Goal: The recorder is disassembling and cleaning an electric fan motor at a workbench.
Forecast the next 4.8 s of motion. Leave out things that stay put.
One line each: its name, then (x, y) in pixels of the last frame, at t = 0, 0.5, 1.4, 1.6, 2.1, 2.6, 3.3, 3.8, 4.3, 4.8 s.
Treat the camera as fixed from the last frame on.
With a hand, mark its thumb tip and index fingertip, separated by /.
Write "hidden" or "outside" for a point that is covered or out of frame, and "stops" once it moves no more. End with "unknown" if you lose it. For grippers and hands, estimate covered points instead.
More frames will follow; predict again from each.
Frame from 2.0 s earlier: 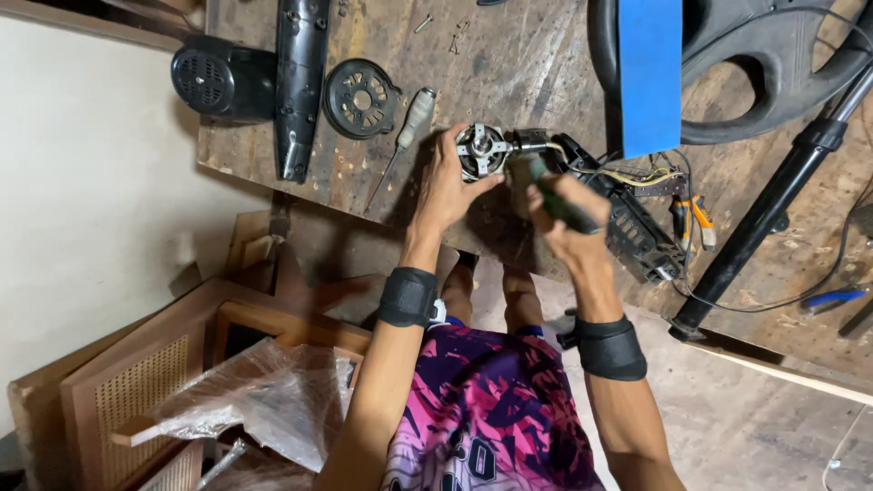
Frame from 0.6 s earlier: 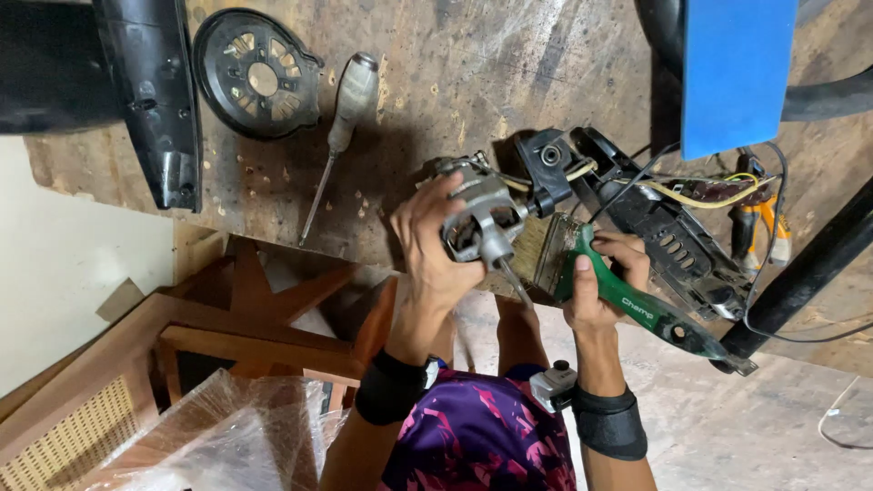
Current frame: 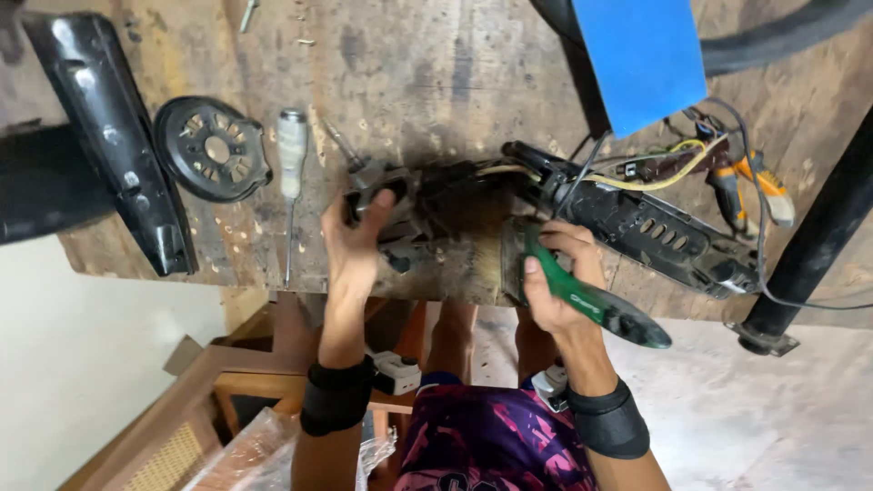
silver metal fan motor: (389, 202) (396, 223) (389, 230) (389, 233) (393, 224) (406, 230) (426, 228) (422, 220) stops
green-handled paintbrush: (552, 277) (569, 271) (690, 263) (606, 261) (569, 246) (520, 178) (503, 149) (517, 135) (511, 108) (493, 83)
left hand: (383, 197)/(366, 180) (369, 198)/(386, 189) (369, 209)/(384, 194) (371, 212)/(386, 196) (383, 218)/(392, 197) (400, 216)/(393, 206) (386, 212)/(363, 189) (296, 220)/(266, 198) (295, 219)/(275, 208) (294, 209)/(270, 200)
right hand: (530, 257)/(548, 237) (545, 258)/(561, 235) (663, 287)/(714, 264) (555, 269)/(578, 251) (525, 269)/(540, 252) (512, 218)/(495, 192) (517, 193)/(490, 179) (577, 212)/(569, 182) (579, 194)/(562, 155) (514, 181)/(537, 124)

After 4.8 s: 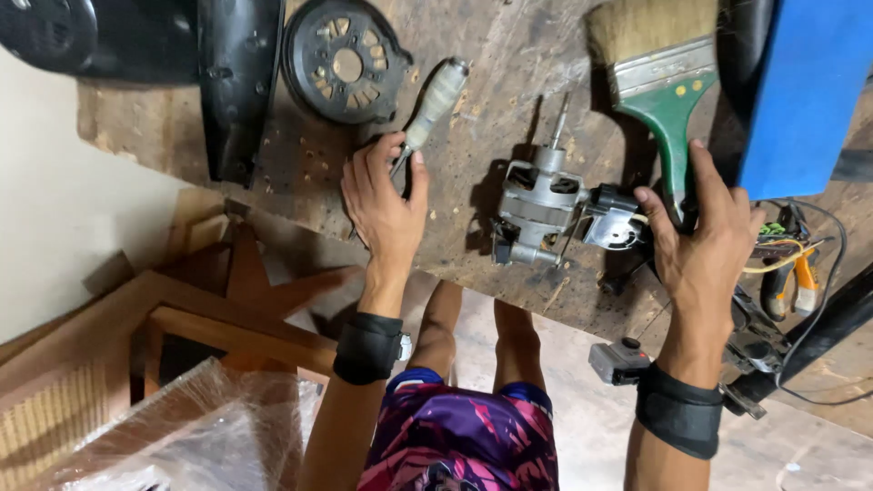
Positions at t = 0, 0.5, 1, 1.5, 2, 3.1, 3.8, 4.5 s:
silver metal fan motor: (537, 207) (537, 207) (537, 207) (537, 207) (537, 207) (537, 207) (537, 207) (567, 194)
green-handled paintbrush: (666, 102) (667, 95) (654, 95) (652, 89) (655, 86) (690, 91) (787, 291) (696, 315)
left hand: (417, 156)/(399, 138) (411, 154)/(394, 134) (410, 155)/(394, 135) (413, 155)/(396, 134) (415, 156)/(398, 136) (418, 160)/(403, 142) (505, 190)/(481, 149) (630, 199)/(598, 154)
right hand: (642, 198)/(695, 153) (647, 177)/(696, 145) (642, 167)/(673, 143) (643, 161)/(679, 132) (645, 159)/(686, 128) (691, 160)/(731, 124) (736, 268)/(794, 263) (657, 304)/(689, 265)

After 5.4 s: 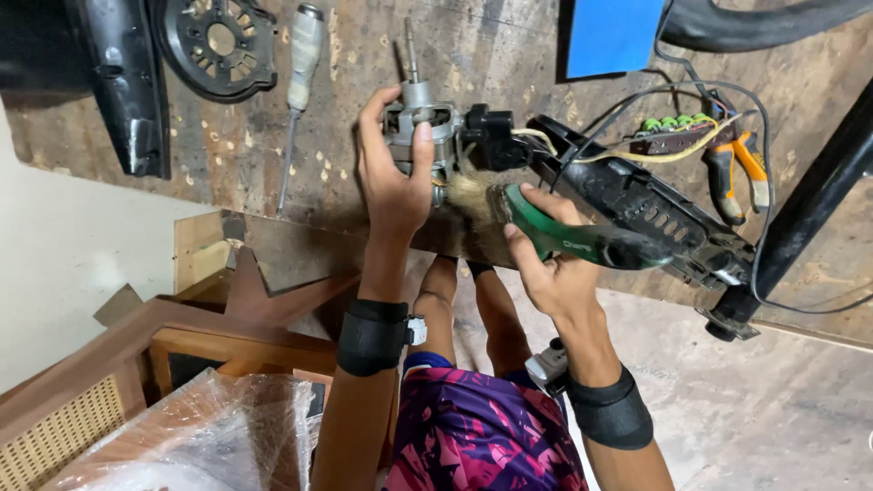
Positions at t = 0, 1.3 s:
green-handled paintbrush: (546, 228) (593, 156)
right hand: (513, 226)/(527, 190) (546, 162)/(557, 131)

